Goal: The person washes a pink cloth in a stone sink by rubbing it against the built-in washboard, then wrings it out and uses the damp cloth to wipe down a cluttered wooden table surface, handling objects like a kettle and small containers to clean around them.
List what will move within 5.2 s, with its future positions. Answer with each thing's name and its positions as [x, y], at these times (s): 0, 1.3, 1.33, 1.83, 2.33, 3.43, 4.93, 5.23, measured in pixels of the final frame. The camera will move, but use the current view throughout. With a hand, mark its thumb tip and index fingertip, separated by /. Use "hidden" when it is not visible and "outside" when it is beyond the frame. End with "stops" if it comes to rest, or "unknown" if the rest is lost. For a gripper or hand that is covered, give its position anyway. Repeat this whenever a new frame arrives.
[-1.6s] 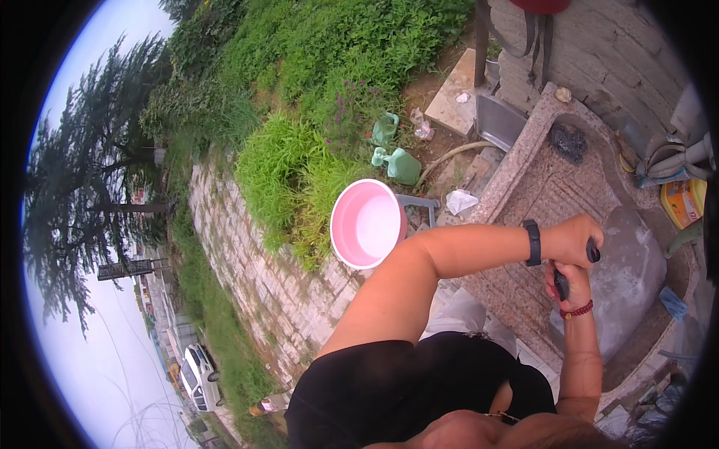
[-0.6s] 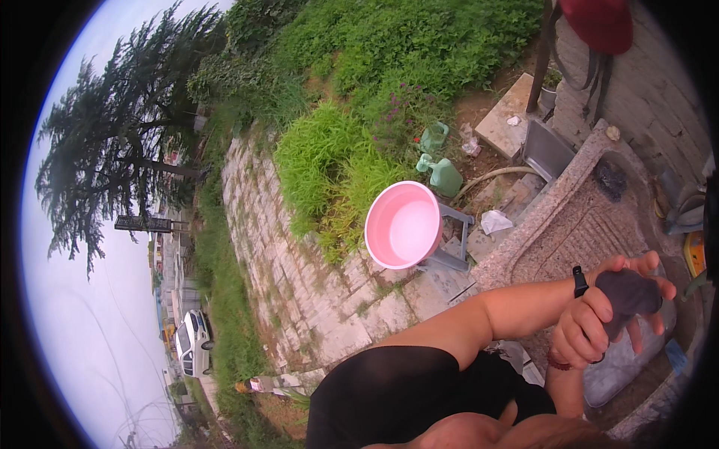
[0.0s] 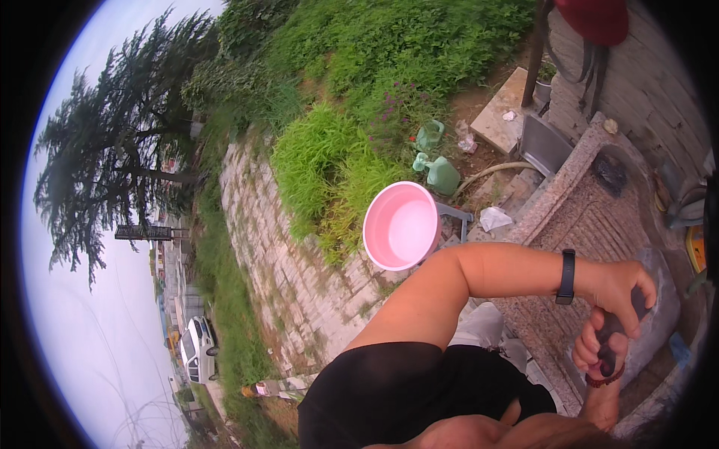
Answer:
pink and gray cloth: [619, 326] hidden hidden [597, 311] outside hidden hidden hidden
left hand: [628, 336]/[638, 313] [599, 258]/[596, 259] [598, 259]/[595, 260] [609, 293]/[608, 296] [574, 415]/[602, 382] [536, 368]/[538, 360] unknown
right hand: [618, 332]/[598, 321] [576, 263]/[582, 262] [575, 264]/[581, 262] [588, 311]/[595, 313] outside unknown

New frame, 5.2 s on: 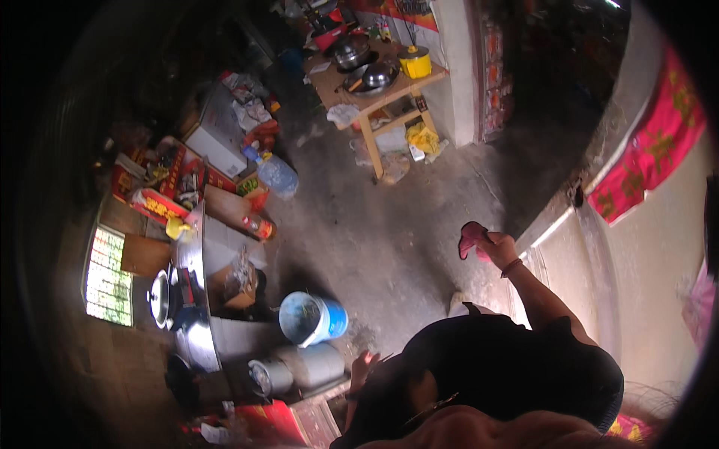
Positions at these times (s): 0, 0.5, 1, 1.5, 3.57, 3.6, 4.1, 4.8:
pink and gray cloth: [474, 240] [404, 128] [462, 96] [486, 70] [328, 83] [327, 82] [308, 82] [418, 67]
left hand: [378, 351]/[374, 351] [426, 139]/[426, 131] [446, 72]/[461, 77] [489, 59]/[499, 66] [329, 68]/[328, 68] [325, 68]/[324, 68] [306, 81]/[305, 81] [428, 66]/[433, 65]
right hand: [476, 241]/[479, 246] [408, 142]/[400, 136] [456, 41]/[443, 39] [490, 59]/[494, 55] [476, 131]/[482, 132] [477, 134]/[484, 136] [481, 152]/[488, 157] [493, 163]/[498, 171]

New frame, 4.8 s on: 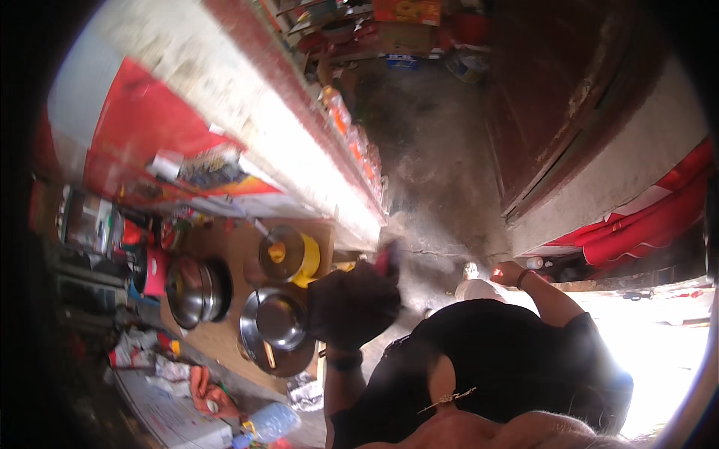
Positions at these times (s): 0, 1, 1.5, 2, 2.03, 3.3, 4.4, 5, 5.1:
pink and gray cloth: [354, 303] [417, 51] [396, 19] outside outside [375, 43] [375, 72] [384, 66] [385, 66]
wooden door: [550, 95] [550, 95] [550, 70] [551, 61] [552, 58] outside [383, 32] outside [373, 2]
left hand: [365, 285]/[367, 276] [429, 49]/[429, 46] [400, 19]/[402, 17] outside outside [331, 8]/[335, 3] [290, 96]/[301, 83] [284, 89]/[295, 75] [294, 92]/[305, 79]
right hand: [490, 280]/[495, 278] [501, 116]/[504, 118] [499, 50]/[503, 51] [495, 63]/[499, 62] [493, 63]/[498, 61] [373, 38]/[368, 41] [383, 61]/[375, 61] [383, 56]/[384, 62] [381, 53]/[381, 59]

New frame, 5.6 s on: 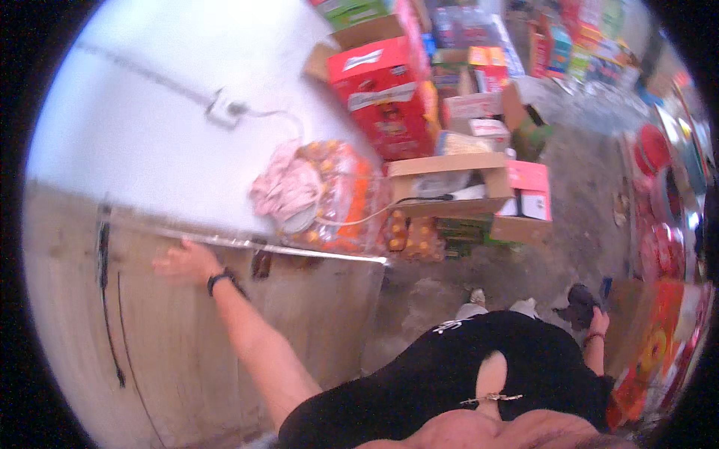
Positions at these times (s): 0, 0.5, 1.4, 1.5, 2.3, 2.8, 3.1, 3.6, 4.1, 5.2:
pink and gray cloth: [579, 306] [666, 240] [630, 72] [638, 67] [631, 14] hidden hidden hidden hidden hidden
wooden door: [197, 331] [253, 298] hidden hidden hidden hidden hidden hidden hidden hidden
left hand: [183, 239]/[167, 252] [481, 228]/[480, 222] [634, 92]/[636, 95] [639, 88]/[641, 91] unknown
right hand: [595, 307]/[595, 306] [683, 259]/[679, 248] [653, 86]/[650, 81] [652, 70]/[648, 68] unknown

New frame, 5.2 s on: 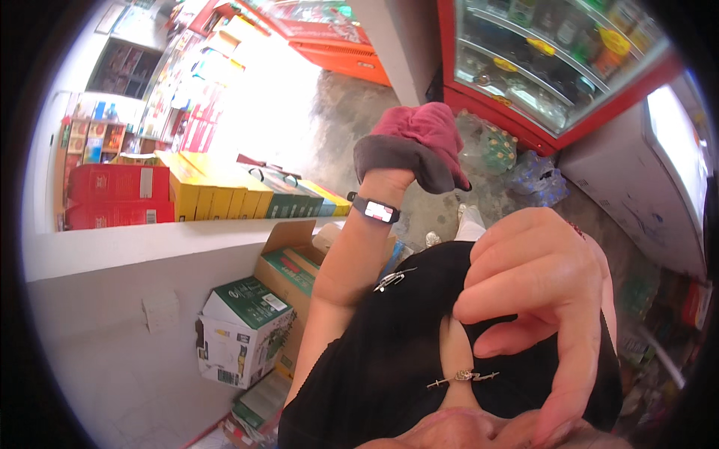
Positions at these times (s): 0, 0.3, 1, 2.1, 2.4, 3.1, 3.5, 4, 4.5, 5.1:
pink and gray cloth: [412, 146] [403, 118] [400, 107] [337, 127] [287, 117] [219, 90] [198, 100] [182, 125] [174, 162] [145, 185]
left hand: [455, 155]/[441, 138] [454, 133]/[432, 109] [443, 100]/[423, 94] [341, 113]/[341, 109] [291, 104]/[292, 102] [233, 75]/[229, 78] [205, 88]/[206, 86] [179, 124]/[180, 123] [169, 165]/[171, 166] [146, 180]/[144, 186]
right hand: [487, 340]/[523, 427] [522, 211]/[602, 307] [532, 157]/[620, 196] [335, 95]/[301, 48] [240, 61]/[207, 37] [202, 24]/[187, 23] [257, 56]/[254, 55] [291, 68]/[294, 69] [202, 101]/[204, 101] [207, 114]/[209, 113]

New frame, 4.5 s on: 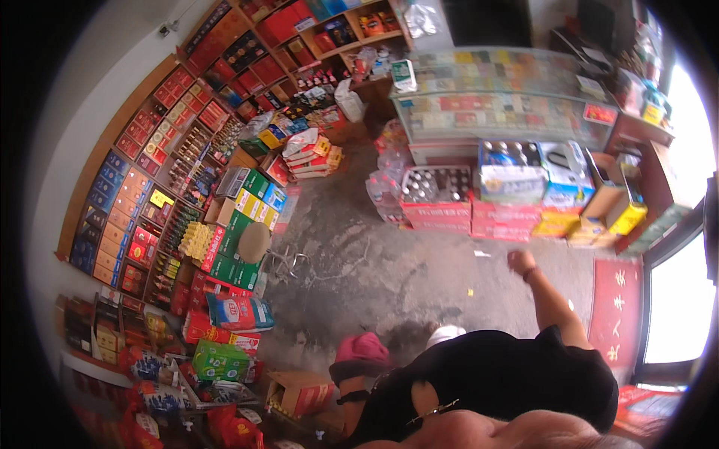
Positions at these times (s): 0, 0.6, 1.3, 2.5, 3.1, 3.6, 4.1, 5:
pink and gray cloth: [359, 357] [298, 236] [264, 185] [319, 85] [357, 62] [382, 42] [398, 29] [407, 30]
left hand: [350, 349]/[350, 341] [306, 236]/[297, 225] [268, 182]/[265, 182] [327, 79]/[328, 83] [365, 61]/[364, 63] [386, 45]/[388, 45] [399, 32]/[401, 31] [401, 32]/[405, 30]
right hand: [503, 265]/[505, 263] [482, 255]/[484, 257] [387, 211]/[392, 214] [367, 130]/[368, 130] [411, 89]/[413, 87] [418, 79]/[422, 79] [449, 62]/[453, 63] [450, 82]/[452, 86]

